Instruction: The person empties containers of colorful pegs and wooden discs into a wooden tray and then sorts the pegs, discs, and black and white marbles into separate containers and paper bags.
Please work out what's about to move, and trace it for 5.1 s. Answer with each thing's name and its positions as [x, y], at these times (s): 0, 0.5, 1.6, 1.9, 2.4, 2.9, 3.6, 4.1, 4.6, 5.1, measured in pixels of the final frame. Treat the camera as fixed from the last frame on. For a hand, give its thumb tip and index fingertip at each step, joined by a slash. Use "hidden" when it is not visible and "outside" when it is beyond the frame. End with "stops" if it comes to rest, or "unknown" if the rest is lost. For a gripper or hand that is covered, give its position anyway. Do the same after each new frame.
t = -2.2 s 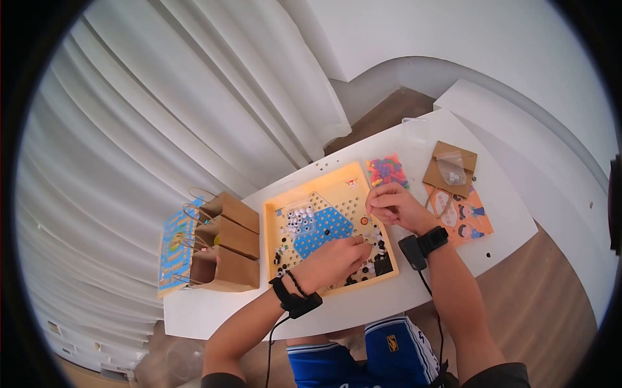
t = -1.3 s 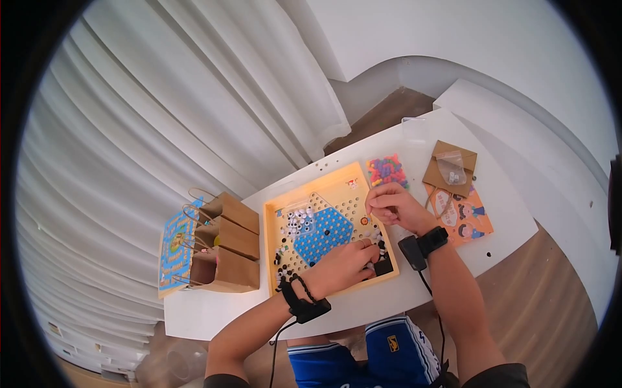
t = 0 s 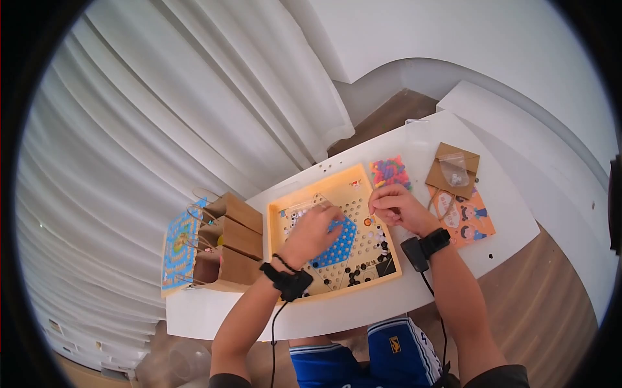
white game pieces: hidden [377, 237] [305, 217] hidden hidden hidden hidden hidden hidden hidden
white game pieces: hidden hidden hidden hidden hidden hidden hidden hidden [360, 249] [333, 236]
left hand: [337, 228]/[336, 219] [375, 243]/[377, 230] [303, 220]/[304, 215] [308, 218]/[311, 214] [364, 244]/[362, 238] [373, 244]/[382, 237] [371, 241]/[377, 229] [369, 243]/[371, 237] [364, 251]/[362, 246] [339, 240]/[338, 235]

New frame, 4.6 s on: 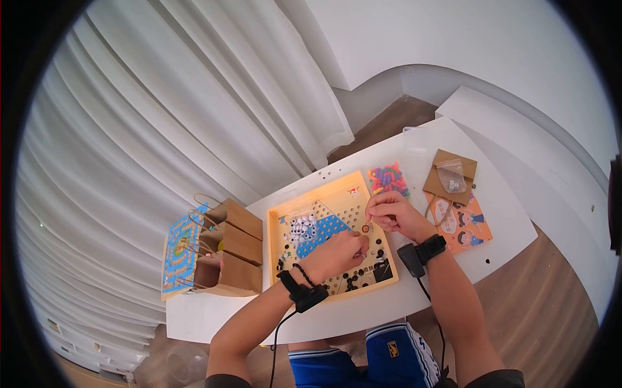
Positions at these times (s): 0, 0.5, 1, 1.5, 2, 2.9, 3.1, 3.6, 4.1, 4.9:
white game pieces: [358, 255] [331, 242] [310, 227] hidden hidden hidden hidden hidden hidden hidden
left hand: [361, 257]/[360, 252] [337, 246]/[336, 242] [317, 233]/[319, 226] [376, 265]/[381, 257] [371, 262]/[372, 258] [363, 262]/[367, 259] [362, 264]/[366, 261] [335, 248]/[338, 244] [335, 244]/[340, 236] [373, 278]/[385, 267]

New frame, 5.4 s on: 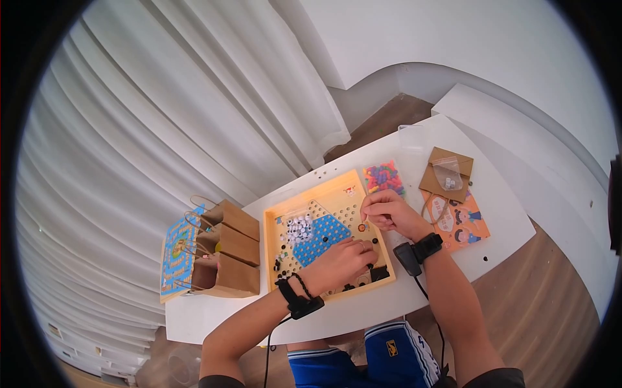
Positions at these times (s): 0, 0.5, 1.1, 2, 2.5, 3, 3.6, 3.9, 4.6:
left hand: [366, 266]/[371, 261] [360, 266]/[364, 260] [360, 262]/[362, 258] [332, 254]/[333, 249] [317, 247]/[318, 241] [318, 246]/[318, 239] [272, 236]/[273, 238] [265, 240]/[266, 244] [262, 242]/[264, 250]

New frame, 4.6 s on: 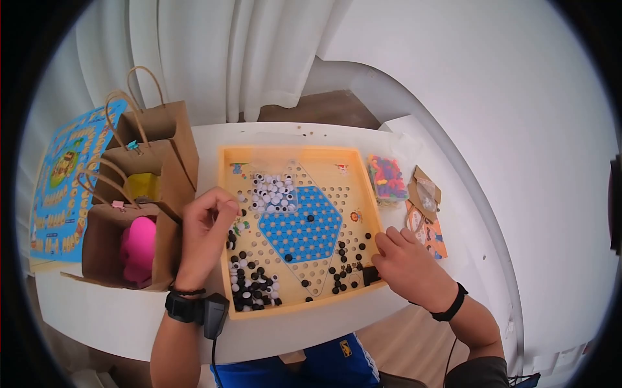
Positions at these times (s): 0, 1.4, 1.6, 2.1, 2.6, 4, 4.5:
white game pieces: hidden [270, 289] [271, 284] [284, 287] [291, 269] hidden hidden
right hand: [385, 270]/[385, 265] [281, 284]/[278, 275] [274, 293]/[271, 278] [284, 294]/[280, 288] [293, 274]/[286, 270] [278, 294]/[276, 292] [283, 221]/[276, 211]

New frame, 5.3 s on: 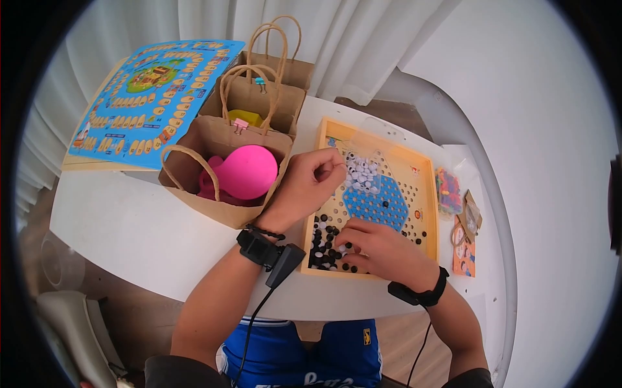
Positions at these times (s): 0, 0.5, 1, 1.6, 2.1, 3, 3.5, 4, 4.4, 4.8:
white game pieces: hidden hidden hidden [326, 235] [339, 237] [337, 237] [371, 182] hidden hidden hidden
right hand: [346, 262]/[343, 248] [347, 256]/[346, 250] [365, 208]/[363, 198] [327, 243]/[324, 232] [342, 240]/[342, 234] [337, 245]/[336, 239] [375, 190]/[374, 179] [343, 243]/[339, 234] [316, 238]/[318, 232] [330, 245]/[331, 238]

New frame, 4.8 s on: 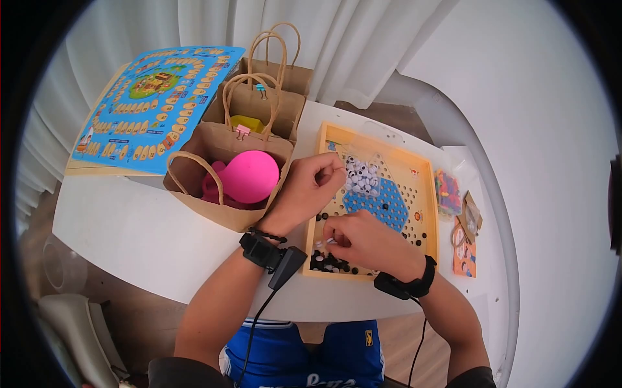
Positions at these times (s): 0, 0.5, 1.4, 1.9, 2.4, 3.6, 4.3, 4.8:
white game pieces: [328, 242] [365, 193] hidden hidden hidden hidden hidden hidden
white game piece: hidden hidden [329, 230] [344, 181] hidden hidden hidden hidden
left hand: [340, 175]/[336, 180] [340, 175]/[336, 181] [342, 174]/[336, 181] [332, 160]/[335, 167] [331, 159]/[332, 165] stops
right hand: [331, 247]/[332, 240] [363, 202]/[362, 195] [332, 233]/[332, 227] [345, 184]/[339, 175] [340, 176]/[336, 173] [325, 201]/[327, 195] [355, 234]/[355, 228] [409, 171]/[401, 170]

